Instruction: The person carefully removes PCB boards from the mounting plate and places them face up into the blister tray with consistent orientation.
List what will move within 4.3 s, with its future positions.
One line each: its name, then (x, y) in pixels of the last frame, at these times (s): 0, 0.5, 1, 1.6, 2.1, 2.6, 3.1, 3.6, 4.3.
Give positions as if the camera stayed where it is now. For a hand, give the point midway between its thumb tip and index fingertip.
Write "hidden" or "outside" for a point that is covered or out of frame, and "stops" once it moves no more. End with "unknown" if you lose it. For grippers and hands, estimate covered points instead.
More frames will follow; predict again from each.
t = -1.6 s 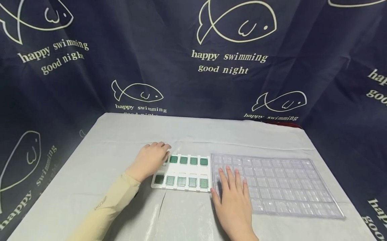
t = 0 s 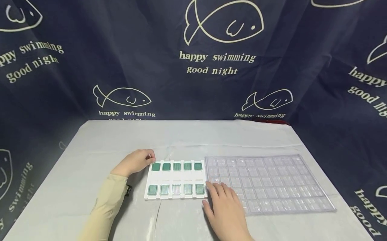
small green PCB board: (198, 166) (198, 166) (198, 166) (198, 166) (198, 166) (197, 166) (197, 165) (196, 165) (205, 161)
right hand: (209, 193) (204, 173) (207, 166) (206, 170) (203, 169) (201, 168) (200, 167) (200, 167) (208, 164)

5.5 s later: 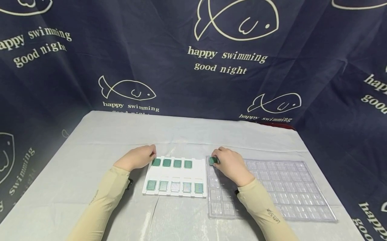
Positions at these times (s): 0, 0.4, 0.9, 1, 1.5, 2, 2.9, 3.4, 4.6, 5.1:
right hand: (217, 162) (217, 163) (216, 163) (216, 164) (216, 164) (216, 163) (205, 163) (188, 165) (186, 163) (191, 159)

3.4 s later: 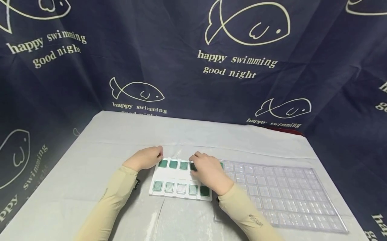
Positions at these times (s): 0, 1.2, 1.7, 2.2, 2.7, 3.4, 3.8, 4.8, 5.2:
small green PCB board: (193, 166) (193, 166) (193, 166) (195, 165) (195, 165) (194, 165) (196, 165) (223, 173) (220, 175)
right hand: (194, 167) (192, 165) (198, 161) (196, 168) (196, 167) (197, 167) (198, 167) (226, 175) (223, 178)

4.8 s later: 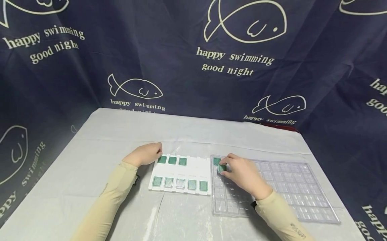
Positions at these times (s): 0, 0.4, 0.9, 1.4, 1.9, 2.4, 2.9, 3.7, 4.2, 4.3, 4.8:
right hand: (225, 170) (221, 173) (221, 173) (222, 173) (222, 173) (221, 172) (208, 164) (185, 164) stops

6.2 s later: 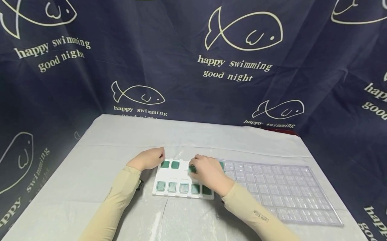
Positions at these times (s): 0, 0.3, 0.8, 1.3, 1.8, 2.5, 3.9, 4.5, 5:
small green PCB board: (193, 169) (198, 175) (211, 181) (222, 183) (221, 184) (221, 183) (221, 184) (221, 184) hidden
right hand: (194, 172) (199, 179) (213, 184) (224, 186) (224, 186) (224, 184) (223, 182) (223, 179) (204, 166)

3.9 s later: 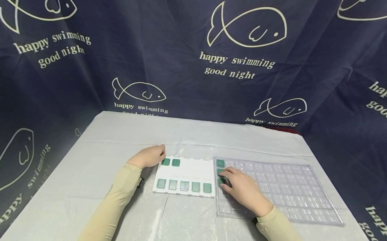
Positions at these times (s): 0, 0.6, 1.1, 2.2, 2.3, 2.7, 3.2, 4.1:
right hand: (224, 181) (224, 177) (205, 164) (177, 165) (178, 165) (179, 164) (179, 163) (183, 165)

